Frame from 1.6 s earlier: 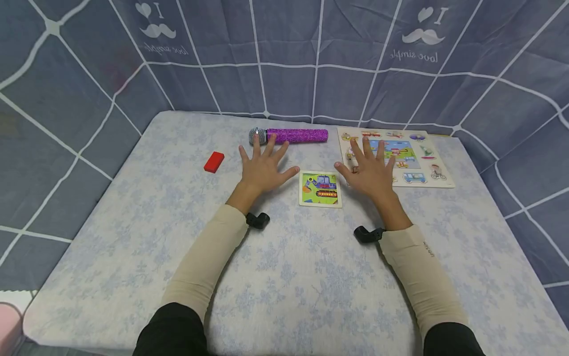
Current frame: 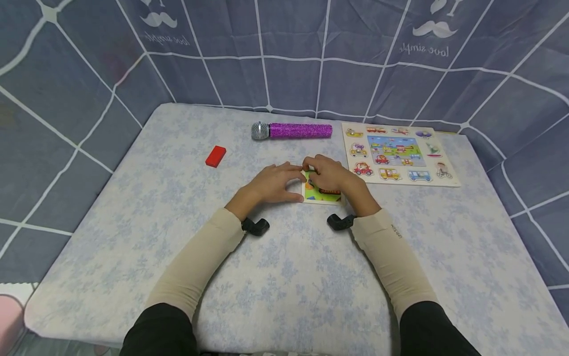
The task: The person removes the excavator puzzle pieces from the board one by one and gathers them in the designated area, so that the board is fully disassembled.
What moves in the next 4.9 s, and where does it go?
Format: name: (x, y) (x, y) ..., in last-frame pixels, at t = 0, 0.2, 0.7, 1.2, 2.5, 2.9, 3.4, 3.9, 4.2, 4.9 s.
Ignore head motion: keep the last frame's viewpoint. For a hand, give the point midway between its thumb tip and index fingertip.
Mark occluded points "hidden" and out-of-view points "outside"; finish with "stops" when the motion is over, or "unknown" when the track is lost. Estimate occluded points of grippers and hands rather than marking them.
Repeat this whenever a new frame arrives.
green corner puzzle piece with excavator arm: hidden hidden hidden (310, 173) (321, 172) (362, 189) (366, 194) (366, 194) (365, 194) hidden
right hand: (304, 173) (304, 173) (304, 172) (309, 168) (315, 173) (358, 190) (363, 197) (368, 195) (367, 194) (317, 176)

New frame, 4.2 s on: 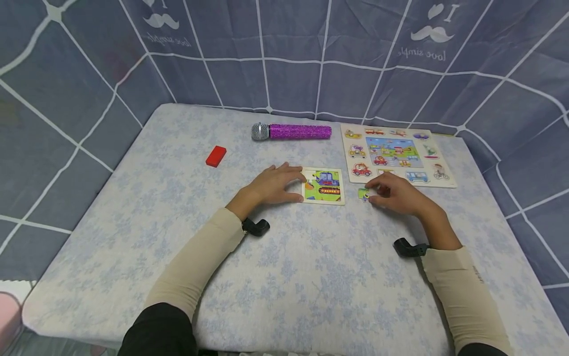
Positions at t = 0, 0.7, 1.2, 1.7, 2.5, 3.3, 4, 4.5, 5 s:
puzzle piece with purple cab window: (323, 176) (323, 176) (320, 175) (320, 174) (322, 174) (327, 172) (379, 189) (382, 195) (382, 194)
right hand: (366, 194) (317, 176) (312, 176) (313, 176) (320, 173) (324, 173) (384, 188) (387, 195) (386, 196)

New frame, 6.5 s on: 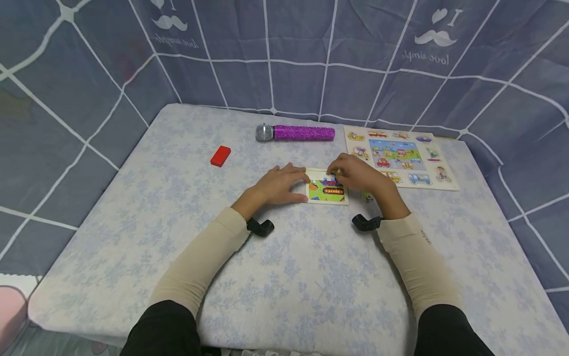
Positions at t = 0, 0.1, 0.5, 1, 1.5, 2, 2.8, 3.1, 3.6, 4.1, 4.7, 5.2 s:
green and purple corner puzzle piece: (337, 175) (337, 174) (340, 175) (339, 175) (338, 173) (338, 174) (405, 186) (406, 195) stops
right hand: (330, 176) (328, 178) (331, 181) (331, 182) (331, 177) (333, 175) (402, 187) (405, 198) (402, 198) (402, 198) (400, 188) (323, 178)

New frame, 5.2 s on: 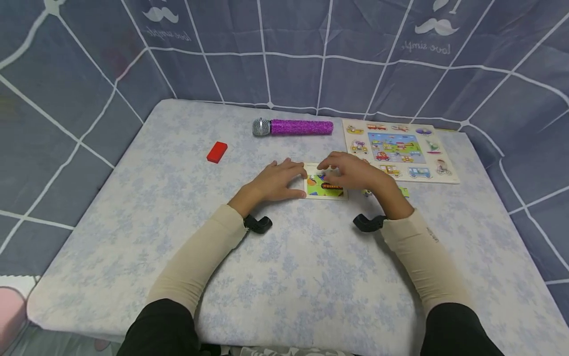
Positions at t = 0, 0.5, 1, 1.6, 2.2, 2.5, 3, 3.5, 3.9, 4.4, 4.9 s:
puzzle piece with orange bucket: (312, 181) (312, 181) (314, 180) (314, 180) (314, 181) (314, 179) (349, 185) (368, 206) stops
right hand: (321, 174) (309, 180) (311, 181) (312, 178) (315, 178) (317, 178) (354, 186) (371, 206) (371, 208) (372, 206) (356, 192)

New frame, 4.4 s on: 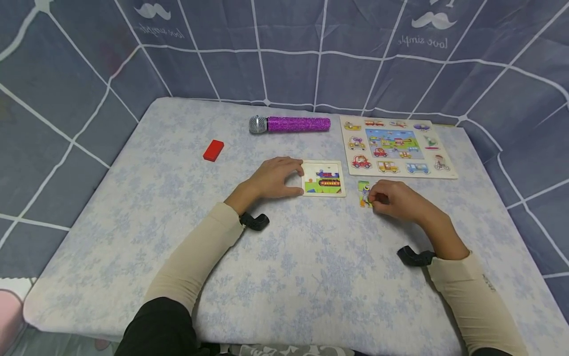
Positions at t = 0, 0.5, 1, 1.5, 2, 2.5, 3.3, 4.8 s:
purple and red center puzzle piece: (323, 178) (323, 178) (323, 178) (322, 178) (323, 176) (323, 174) (342, 165) (384, 204)
right hand: (369, 204) (353, 189) (317, 177) (318, 177) (321, 173) (322, 172) (346, 166) (385, 203)

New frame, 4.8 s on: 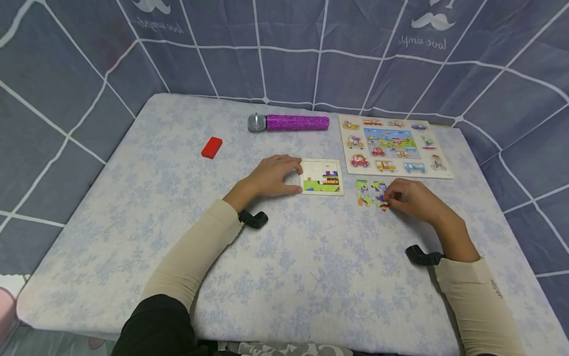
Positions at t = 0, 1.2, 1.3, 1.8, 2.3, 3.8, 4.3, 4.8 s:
puzzle piece with red excavator rear: (333, 177) (333, 177) (331, 176) (333, 173) (338, 164) (401, 202) stops
right hand: (384, 201) (325, 177) (326, 178) (328, 177) (334, 164) (401, 206) (404, 206) (405, 202)

